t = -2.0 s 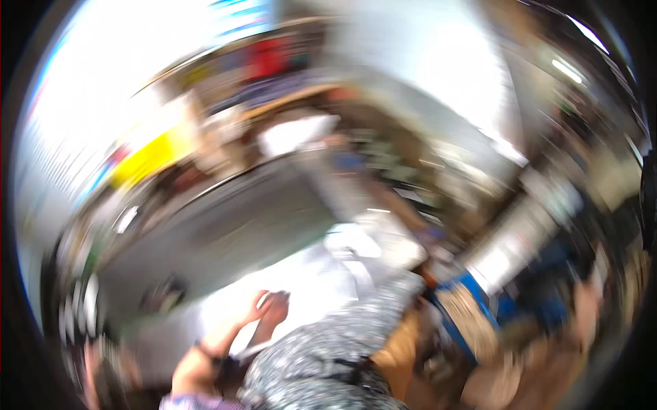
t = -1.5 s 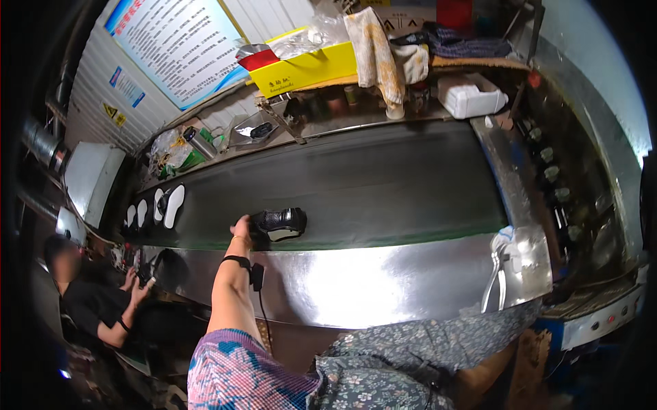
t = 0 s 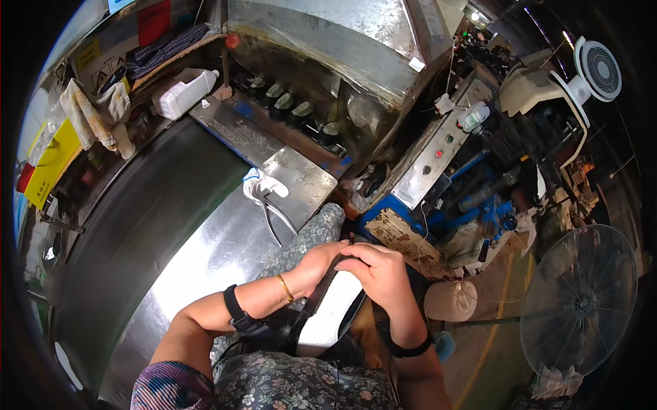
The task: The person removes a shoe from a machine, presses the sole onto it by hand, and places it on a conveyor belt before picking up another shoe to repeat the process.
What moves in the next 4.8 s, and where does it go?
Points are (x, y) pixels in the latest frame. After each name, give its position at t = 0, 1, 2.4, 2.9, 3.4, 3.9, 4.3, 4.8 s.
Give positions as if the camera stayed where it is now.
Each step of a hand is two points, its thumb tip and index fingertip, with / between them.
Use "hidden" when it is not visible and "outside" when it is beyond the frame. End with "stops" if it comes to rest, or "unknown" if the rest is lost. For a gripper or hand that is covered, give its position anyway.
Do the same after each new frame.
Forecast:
black leather shoe on a last: (540, 184) (540, 184) (540, 184) (540, 184) (532, 197) (475, 203) (297, 291) (303, 160)
black leather shoe on a last: (331, 307) (311, 277) (296, 274) (290, 269) (229, 229) (228, 235) (228, 235) (233, 221)
left hand: (346, 238)/(356, 246) (314, 260)/(316, 247) (310, 213)/(312, 228) (285, 297)/(283, 269) (236, 293)/(236, 265) (311, 278)/(315, 266) (304, 285)/(299, 281) (226, 248)/(218, 231)
right hand: (344, 263)/(347, 248) (324, 277)/(320, 286) (320, 218)/(315, 222) (310, 210)/(296, 215) (522, 210)/(533, 196) (463, 245)/(490, 225) (337, 311)/(325, 277) (321, 179)/(320, 173)

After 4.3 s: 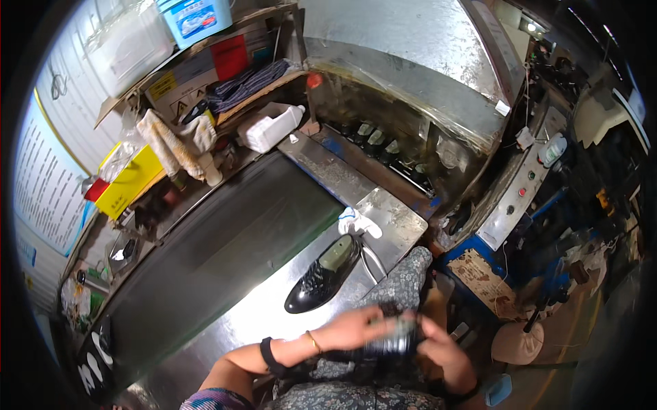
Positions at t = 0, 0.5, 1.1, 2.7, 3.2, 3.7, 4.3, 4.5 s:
black leather shoe on a last: (388, 336) (401, 209) (395, 166) stops
black leather shoe on a last: (323, 274) (328, 261) (422, 269) (602, 213) (609, 215) (617, 216) stops
left hand: (388, 327)/(383, 322) (317, 285)/(311, 267) (400, 299)/(390, 266) (364, 330)/(369, 322) (199, 358)/(185, 363) (211, 236)/(197, 246) (301, 204)/(296, 206) (199, 263)/(206, 271)
right hand: (415, 354)/(409, 321) (414, 225)/(413, 218) (422, 307)/(433, 273) (581, 230)/(594, 212) unknown

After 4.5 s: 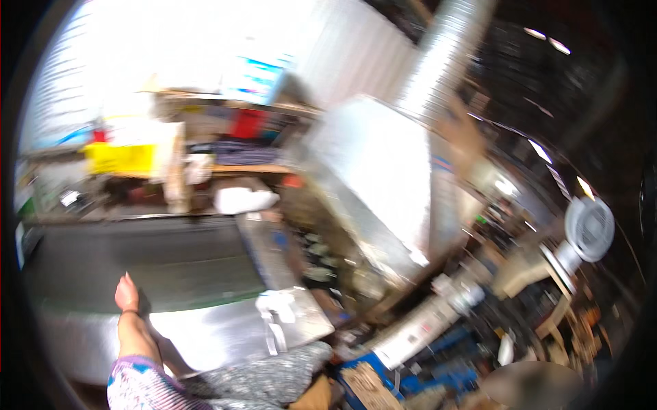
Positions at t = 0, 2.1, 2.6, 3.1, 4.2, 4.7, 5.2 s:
black leather shoe on a last: (506, 350) (506, 350) (506, 350) (506, 350) (310, 385) (269, 323) (288, 261)
right hand: (527, 387)/(535, 379) (395, 346)/(401, 344) outside unknown

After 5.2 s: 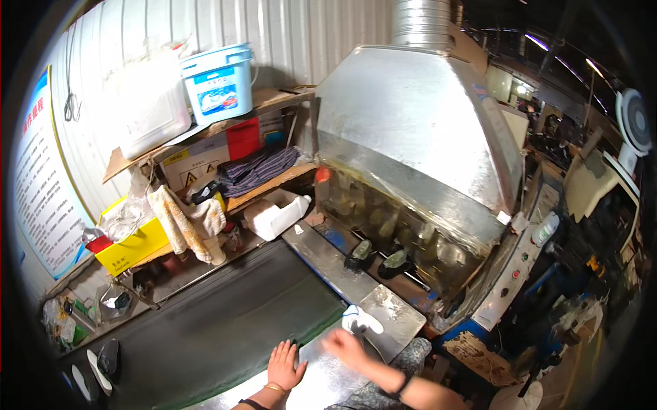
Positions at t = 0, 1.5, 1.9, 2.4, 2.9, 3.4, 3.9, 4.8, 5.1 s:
black leather shoe on a last: outside outside outside outside (394, 375) outside (396, 400) (383, 402) (372, 397)
black leather shoe on a last: hidden (157, 375) (175, 368) stops
left hand: (307, 364)/(296, 348) (171, 397)/(158, 388) (120, 383)/(116, 377) outside outside (429, 395)/(435, 397) (403, 384)/(405, 367) (386, 376)/(394, 376) (373, 397)/(369, 385)
right hand: (332, 344)/(338, 340) (437, 380)/(441, 377) outside outside outside/(486, 395) outside/(428, 408) (421, 397)/(414, 398) (394, 407)/(404, 392) (383, 401)/(401, 387)

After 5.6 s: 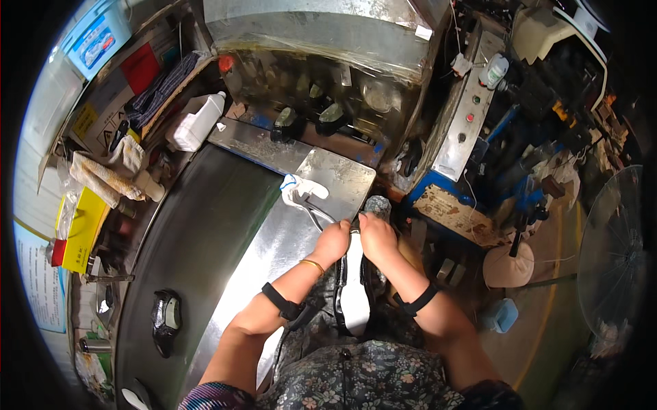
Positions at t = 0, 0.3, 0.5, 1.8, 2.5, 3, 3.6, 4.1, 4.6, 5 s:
black leather shoe on a last: (353, 282) (340, 286) (336, 262) (564, 148) (578, 136) (578, 139) (579, 150) stops
black leather shoe on a last: (166, 322) (166, 322) (166, 322) (166, 322) (166, 322) (185, 285) (316, 281) (402, 305) (378, 284) (364, 288)
left hand: (351, 221)/(349, 228) (321, 232)/(335, 235) (314, 232)/(329, 231) (362, 277)/(362, 272) (283, 272)/(285, 266) (186, 322)/(177, 325) (277, 302)/(316, 293) (411, 242)/(422, 257) (374, 250)/(371, 234) (365, 261)/(363, 243)
right hand: (362, 216)/(365, 220) (346, 259)/(352, 243) (349, 304)/(350, 263) (546, 170)/(562, 150) (557, 145)/(563, 130) (465, 239)/(463, 228) (373, 250)/(373, 199) (396, 304)/(406, 269) (389, 278)/(385, 278) (370, 279)/(379, 280)

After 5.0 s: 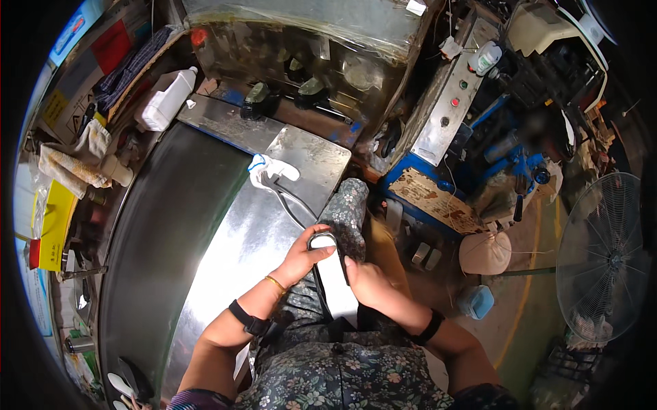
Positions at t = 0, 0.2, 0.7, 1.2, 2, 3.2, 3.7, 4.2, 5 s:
black leather shoe on a last: (564, 131) (564, 131) (564, 131) (564, 131) (564, 131) (337, 303) (345, 133) (340, 115) (340, 115)
black leather shoe on a last: (334, 279) (340, 273) (311, 267) (325, 266) (286, 254) (240, 246) (246, 230) (379, 204) (553, 149)
left hand: (334, 250)/(331, 230) (339, 245)/(335, 227) (306, 248)/(292, 245) (305, 201)/(325, 215) (288, 277)/(256, 252) (325, 289)/(316, 265) (260, 246)/(228, 223) (334, 275)/(336, 237) (322, 282)/(320, 268)
right hand: (340, 268)/(349, 268) (344, 264)/(351, 252) (318, 264)/(337, 237) (348, 202)/(340, 214) (349, 191)/(344, 175) (365, 291)/(345, 270) (338, 155)/(356, 135) (403, 243)/(394, 199) (545, 161)/(554, 144)

